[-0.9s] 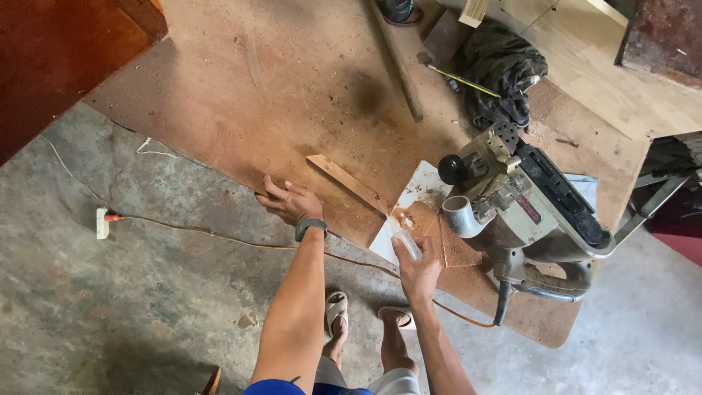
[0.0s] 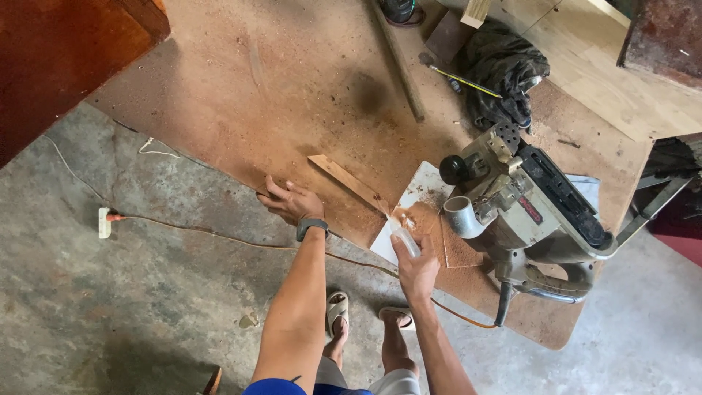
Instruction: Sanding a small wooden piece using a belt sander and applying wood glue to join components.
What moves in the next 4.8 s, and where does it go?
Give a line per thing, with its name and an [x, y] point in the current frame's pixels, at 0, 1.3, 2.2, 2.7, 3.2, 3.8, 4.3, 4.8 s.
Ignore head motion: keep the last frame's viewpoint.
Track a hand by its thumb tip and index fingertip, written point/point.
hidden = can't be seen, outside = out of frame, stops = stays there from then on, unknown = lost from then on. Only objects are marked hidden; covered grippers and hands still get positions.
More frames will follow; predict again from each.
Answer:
small white plastic glue bottle: [406, 241] [407, 233] [373, 38] stops
small mitered wooden strip: [350, 184] [350, 184] [350, 184] [350, 184] [350, 184] [335, 186] [330, 192] [342, 177]
left hand: [287, 184]/[268, 177] [289, 183]/[268, 176] [285, 177]/[267, 173] [287, 173]/[273, 168] [328, 179]/[329, 190] [332, 184]/[323, 183] [348, 174]/[319, 188] [363, 167]/[316, 177]
right hand: [392, 238]/[405, 241] [398, 236]/[411, 233] [368, 44]/[384, 24] [416, 72]/[418, 46] [563, 293]/[550, 250] [538, 291]/[536, 256] [537, 291]/[538, 263] [535, 288]/[535, 257]

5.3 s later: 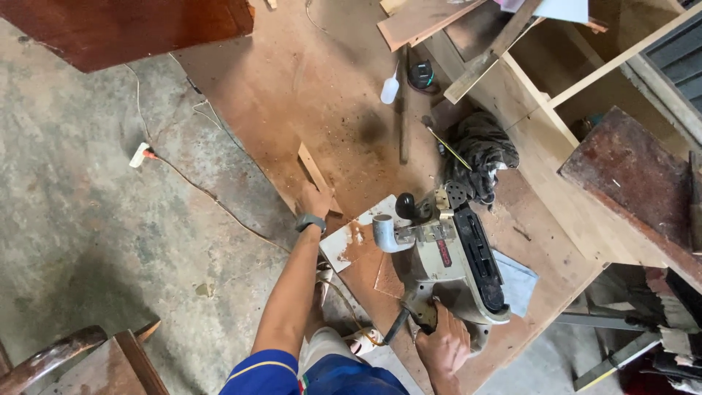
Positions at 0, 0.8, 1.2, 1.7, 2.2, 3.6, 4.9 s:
gray belt sander: [445, 258] [446, 258] [446, 262] [398, 247] [319, 192] [320, 181] [318, 180]
left hand: [332, 187]/[316, 190] [346, 192]/[330, 199] [410, 197]/[411, 200] [386, 160]/[378, 173] [302, 120]/[291, 138] [300, 115]/[298, 121] [311, 105]/[299, 124]
right hand: [429, 331]/[437, 301] [429, 332]/[437, 304] [415, 327]/[435, 302] [407, 289]/[416, 273] [345, 248]/[345, 236] [343, 230]/[344, 228] [341, 228]/[341, 223]

